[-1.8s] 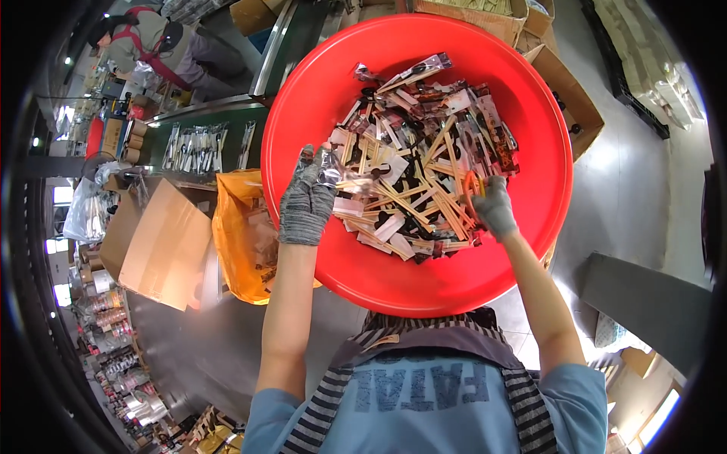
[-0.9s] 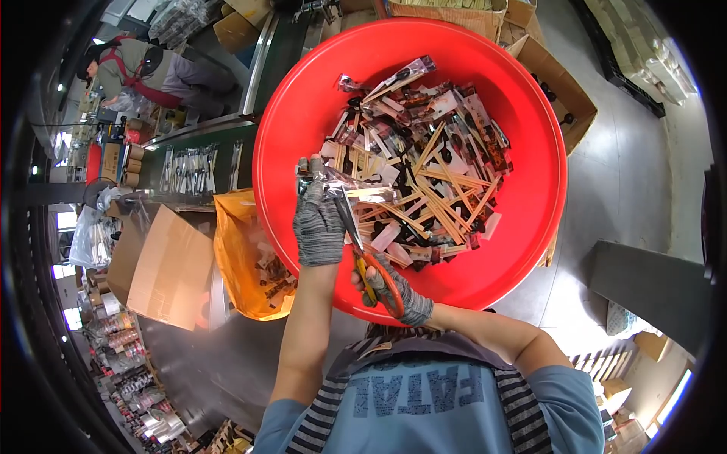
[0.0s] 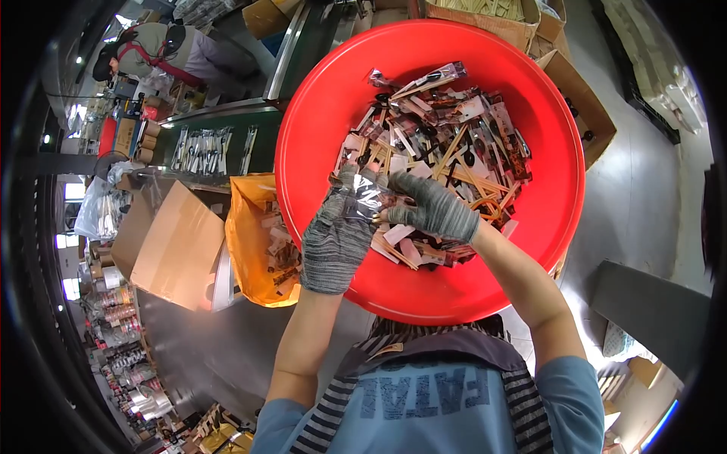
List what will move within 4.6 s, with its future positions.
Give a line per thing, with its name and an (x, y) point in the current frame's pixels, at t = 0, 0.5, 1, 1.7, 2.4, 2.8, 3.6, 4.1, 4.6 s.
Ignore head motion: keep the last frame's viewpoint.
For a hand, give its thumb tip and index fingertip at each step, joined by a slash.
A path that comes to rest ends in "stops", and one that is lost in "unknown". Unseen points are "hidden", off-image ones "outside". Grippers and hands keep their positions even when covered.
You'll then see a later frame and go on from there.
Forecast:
clear cutlery packet with chopsticks and black spoon: (375, 199) (431, 252) (427, 237) (408, 213) (405, 208) (468, 212) (397, 206) (343, 203) (355, 228)
orange-printed cutlery packet: hidden hidden hidden hidden hidden hidden (428, 152) (429, 185) (427, 194)
left hand: (335, 198)/(352, 165) (291, 184)/(304, 168) (388, 231)/(389, 232) (385, 221)/(407, 215) (397, 227)/(400, 221) (373, 233)/(380, 228) (374, 226)/(384, 216) (387, 244)/(380, 228) (380, 255)/(373, 237)
right hand: (392, 211)/(389, 181) (412, 241)/(412, 238) (425, 205)/(414, 203) (414, 173)/(409, 169) (410, 200)/(416, 194) (546, 173)/(534, 155) (429, 192)/(420, 182) (441, 170)/(433, 154) (465, 143)/(459, 137)

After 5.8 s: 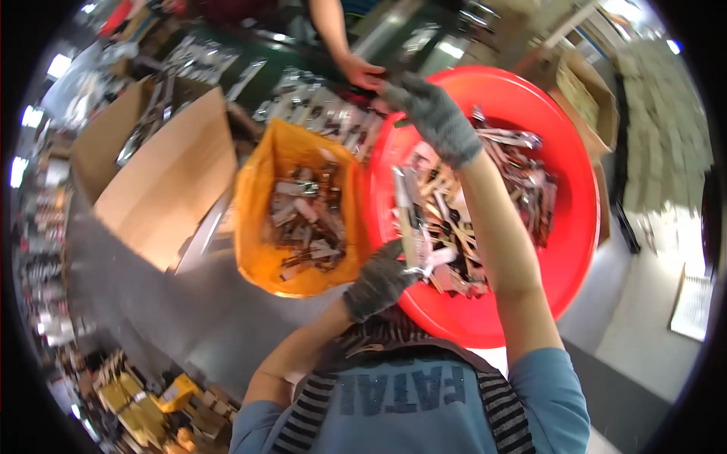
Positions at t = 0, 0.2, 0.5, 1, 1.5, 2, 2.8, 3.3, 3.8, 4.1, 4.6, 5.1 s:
clear cutlery packet with chopsticks and black spoon: (411, 221) (441, 220) (474, 240) (484, 254) (481, 246) (471, 228) (455, 276) (456, 276) (447, 272) (460, 288) (457, 250) (310, 218)
orange-printed cutlery packet: (375, 113) (391, 112) hidden hidden hidden hidden hidden hidden hidden hidden hidden hidden
left hand: (424, 275)/(429, 259) (440, 279)/(448, 266) (461, 232)/(461, 221) (491, 192)/(501, 197) (485, 188)/(499, 192) (479, 197)/(483, 191) (474, 207)/(472, 210) (465, 203)/(459, 204) (467, 216)/(459, 223) (458, 212)/(458, 226) (438, 180)/(446, 199) (278, 185)/(275, 195)
right hand: (399, 98)/(388, 90) (460, 222)/(449, 202) (475, 252)/(472, 234) (495, 265)/(486, 253) (483, 253)/(496, 236) (475, 239)/(478, 230) (481, 220)/(480, 213) (466, 245)/(476, 243) (457, 243)/(456, 239) (469, 257)/(470, 251) (478, 264)/(477, 261) (511, 263)/(510, 255)

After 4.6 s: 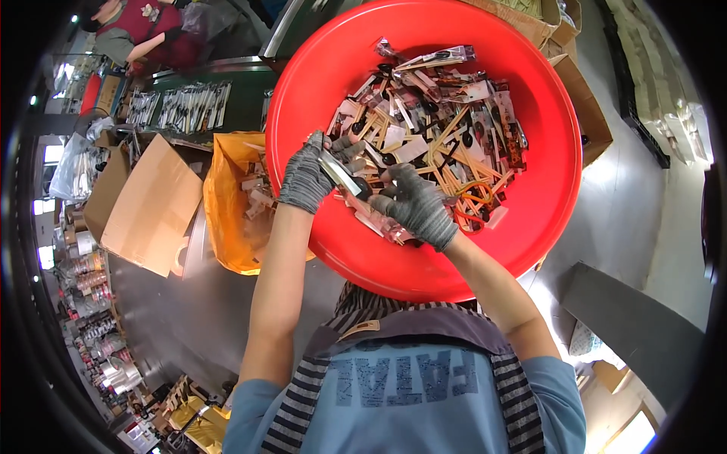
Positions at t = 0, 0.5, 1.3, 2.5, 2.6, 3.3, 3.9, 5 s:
clear cutlery packet with chopsticks and black spoon: (356, 191) (228, 204) hidden hidden hidden hidden hidden hidden
long strip of joined cutlery packets: hidden hidden hidden (415, 144) (425, 151) (406, 170) (348, 129) (356, 120)
left hand: (318, 131)/(328, 145) (195, 188)/(195, 196) (318, 170)/(311, 153) (378, 124)/(404, 126) (378, 117)/(400, 117) (301, 139)/(307, 125) (229, 109)/(245, 92) (184, 140)/(201, 122)
right hand: (380, 199)/(383, 196) (451, 189)/(453, 181) (430, 174)/(437, 163) (410, 164)/(404, 147) (420, 171)/(414, 150) (548, 196)/(539, 183) (510, 168)/(506, 166) (528, 132)/(521, 124)

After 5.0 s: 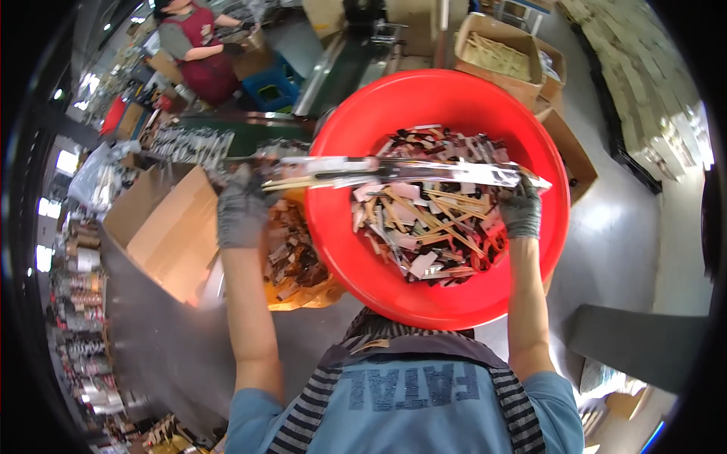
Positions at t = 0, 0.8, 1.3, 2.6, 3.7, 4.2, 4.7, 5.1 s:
long strip of joined cutlery packets: (386, 171) (386, 183) (350, 198) (389, 217) (412, 210) (422, 206) (403, 226) (407, 231)
left hand: (239, 170)/(255, 159) (190, 238)/(198, 230) (177, 272)/(182, 258) (181, 259)/(162, 258) (452, 179)/(451, 175) (450, 194)/(444, 186) (417, 181)/(418, 187) (433, 190)/(432, 194)
right hand: (518, 177)/(513, 171) (485, 155)/(491, 148) (474, 156)/(482, 144) (443, 172)/(435, 172) (459, 163)/(458, 166) (448, 172)/(446, 163) (480, 249)/(482, 238) (481, 247)/(489, 215)

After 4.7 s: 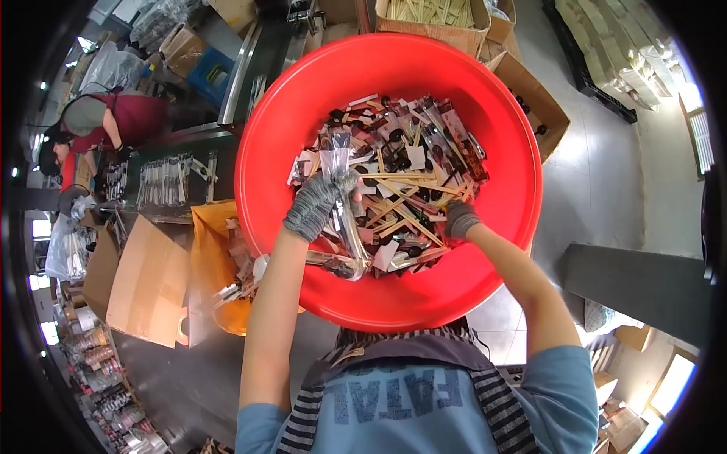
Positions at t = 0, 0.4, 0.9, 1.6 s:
orange-handled scissors: (450, 202) (453, 211) (421, 218) (426, 237)
long strip of joined cutlery packets: (348, 233) (353, 237) (356, 247) (362, 237)
left hand: (353, 178)/(357, 182) (375, 184)/(376, 186) (396, 206)/(395, 208) (379, 166)/(383, 156)
right hand: (451, 223)/(452, 209) (445, 233)/(451, 193) (427, 231)/(436, 213) (360, 257)/(355, 237)

